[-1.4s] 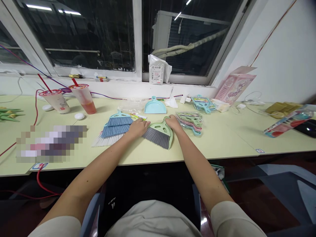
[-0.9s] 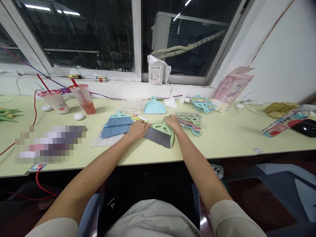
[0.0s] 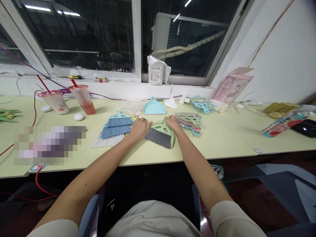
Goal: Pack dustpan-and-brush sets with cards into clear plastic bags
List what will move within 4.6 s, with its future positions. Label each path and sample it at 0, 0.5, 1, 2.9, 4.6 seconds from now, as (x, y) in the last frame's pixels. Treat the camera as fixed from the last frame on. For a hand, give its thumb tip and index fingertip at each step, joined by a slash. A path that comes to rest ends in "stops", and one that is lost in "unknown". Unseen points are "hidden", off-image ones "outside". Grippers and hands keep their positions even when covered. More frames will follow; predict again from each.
green dustpan-and-brush set: (161, 133) (159, 129) (160, 130) (156, 129) (150, 118)
yellow-green printed card: (138, 118) (149, 125) (156, 135) (150, 131) (144, 116)
clear plastic bag: (130, 107) (130, 107) (130, 107) (130, 107) (157, 128)
left hand: (151, 123)/(149, 124) (162, 135)/(165, 134) (153, 131)/(157, 130) unknown
right hand: (166, 120)/(167, 120) (166, 118)/(166, 118) (166, 119)/(166, 118) (164, 120)/(165, 118) (164, 115)/(168, 112)

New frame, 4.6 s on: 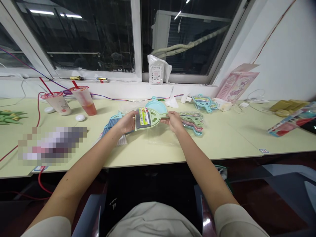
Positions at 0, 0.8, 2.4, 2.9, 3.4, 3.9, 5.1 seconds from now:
green dustpan-and-brush set: (151, 118) (149, 120) (137, 125) (139, 125) (144, 127) (148, 128) (151, 125)
yellow-green printed card: (145, 117) (142, 120) (131, 124) (134, 124) (138, 126) (144, 128) (143, 124)
clear plastic bag: (158, 128) (157, 128) (158, 129) (159, 129) (156, 129) (154, 129) (153, 124)
right hand: (165, 115)/(169, 112) (163, 116)/(166, 113) (159, 123)/(159, 126) (156, 123)/(156, 126) (153, 123)/(153, 127) (150, 123)/(151, 126) (164, 116)/(164, 117)

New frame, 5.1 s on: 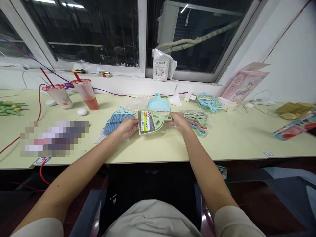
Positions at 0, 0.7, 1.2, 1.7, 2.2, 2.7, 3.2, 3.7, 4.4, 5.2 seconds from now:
green dustpan-and-brush set: (154, 122) (156, 121) (153, 121) (161, 133) stops
yellow-green printed card: (146, 121) (149, 120) (145, 120) (153, 130) (153, 132) (156, 133) (156, 132) (157, 131) stops
clear plastic bag: (155, 122) (156, 122) (153, 121) (159, 133) (160, 134) stops
left hand: (139, 122)/(141, 118) (140, 122)/(142, 118) (137, 120)/(136, 118) (144, 128)/(146, 126) (147, 135)/(149, 130) (149, 131)/(151, 132) (149, 130)/(152, 126) (150, 126)/(152, 126) (150, 128)/(151, 130) (148, 125)/(148, 124)
right hand: (168, 114)/(167, 114) (170, 117)/(170, 115) (169, 118)/(169, 117) (181, 135)/(179, 135) (178, 133)/(177, 134) (178, 132)/(176, 133) (177, 128)/(176, 129) (160, 121)/(156, 114) (166, 120)/(163, 116) (166, 120)/(165, 117)

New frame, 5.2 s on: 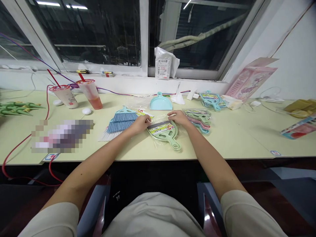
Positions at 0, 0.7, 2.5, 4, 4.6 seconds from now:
clear plastic bag: (164, 131) (163, 133) (166, 137) stops
right hand: (168, 119)/(168, 116) (171, 123)/(170, 117) (173, 126)/(165, 128) stops

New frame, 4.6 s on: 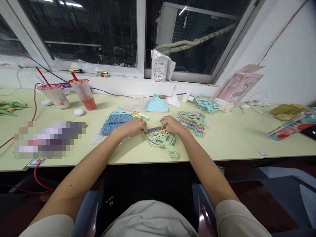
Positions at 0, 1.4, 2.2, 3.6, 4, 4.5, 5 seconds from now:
green dustpan-and-brush set: (161, 138) (162, 138) (161, 137) (161, 138) (162, 137) (160, 132) (162, 126)
yellow-green printed card: (157, 134) (158, 134) (159, 133) (157, 134) (158, 133) (157, 129) (159, 122)
clear plastic bag: (161, 139) (162, 138) (161, 138) (161, 138) (162, 137) (160, 132) (162, 126)
left hand: (142, 129)/(147, 135) (143, 131)/(145, 135) (142, 132)/(144, 135) (141, 133)/(143, 135) (142, 132)/(143, 135) (139, 130)/(143, 128) (139, 113)/(140, 114)
right hand: (169, 127)/(161, 130) (168, 126)/(162, 128) (164, 125)/(170, 121) (169, 127)/(169, 125) (169, 124)/(168, 123) (168, 134)/(174, 133) (172, 134)/(176, 133)

